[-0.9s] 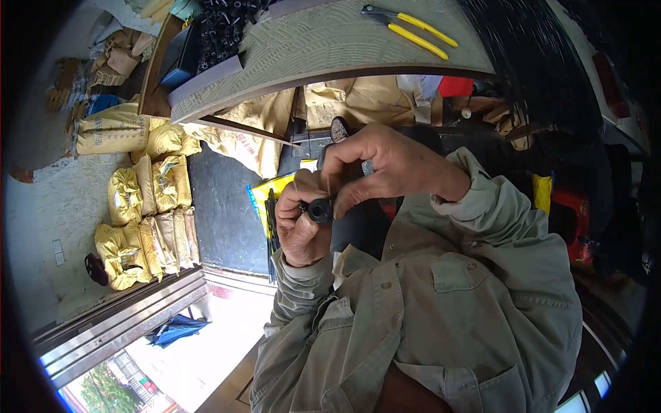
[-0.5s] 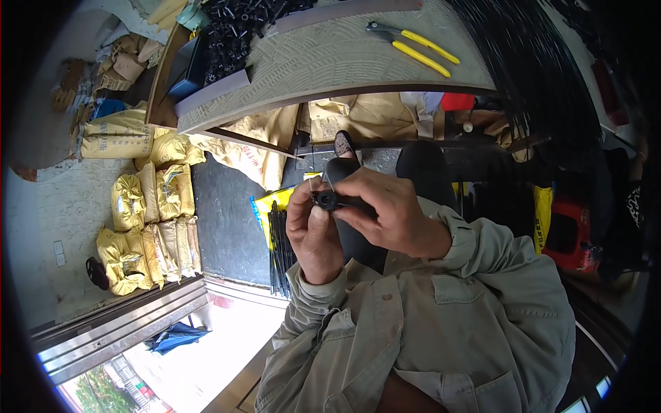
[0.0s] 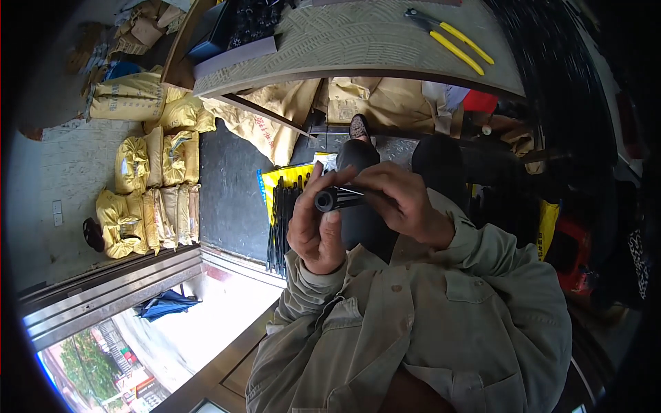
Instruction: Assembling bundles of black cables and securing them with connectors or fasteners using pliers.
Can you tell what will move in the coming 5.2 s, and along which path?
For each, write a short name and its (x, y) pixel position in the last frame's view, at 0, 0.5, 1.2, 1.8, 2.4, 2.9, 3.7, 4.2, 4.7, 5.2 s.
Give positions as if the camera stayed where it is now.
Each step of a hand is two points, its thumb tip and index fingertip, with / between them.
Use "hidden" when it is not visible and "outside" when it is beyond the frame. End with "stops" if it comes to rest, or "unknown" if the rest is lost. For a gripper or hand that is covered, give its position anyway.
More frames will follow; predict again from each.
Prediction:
yellow-handled pliers: (446, 37) (446, 37) (455, 22) (384, 124) (425, 174) (439, 230) (449, 239) (443, 235) (430, 193) (416, 88)
black rod bundle with round connector: (327, 200) (345, 212) (337, 195) (339, 199) (339, 192) (362, 231) (381, 236) (375, 231) (367, 204) (337, 174)
left hand: (336, 206)/(324, 171) (369, 226)/(361, 196) (330, 213)/(363, 187) (332, 217)/(364, 197) (326, 211)/(360, 183) (387, 252)/(385, 197) (398, 275)/(411, 213) (397, 269)/(413, 220) (390, 224)/(388, 180) (324, 184)/(354, 155)
right hand: (368, 197)/(363, 180) (373, 206)/(364, 196) (460, 48)/(466, 55) (393, 187)/(384, 171) (446, 123)/(451, 137) (466, 215)/(457, 193) (475, 231)/(460, 207) (488, 272)/(458, 236) (444, 205)/(443, 174) (409, 122)/(407, 114)

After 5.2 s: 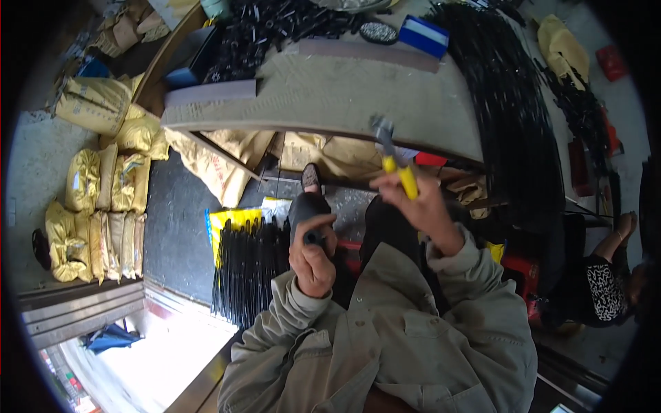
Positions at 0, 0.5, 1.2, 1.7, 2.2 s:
yellow-handled pliers: (395, 161) (377, 23) (388, 72) (411, 234) (422, 229)
black rod bundle with round connector: (312, 239) (313, 223) (290, 215) (342, 272) (353, 269)
left hand: (304, 250)/(326, 218) (307, 222)/(330, 206) (272, 218)/(314, 205) (334, 285)/(354, 252) (346, 281)/(362, 252)
right hand: (381, 190)/(379, 181) (382, 36)/(388, 30) (374, 97)/(370, 104) (359, 278)/(365, 264) (372, 262)/(373, 254)

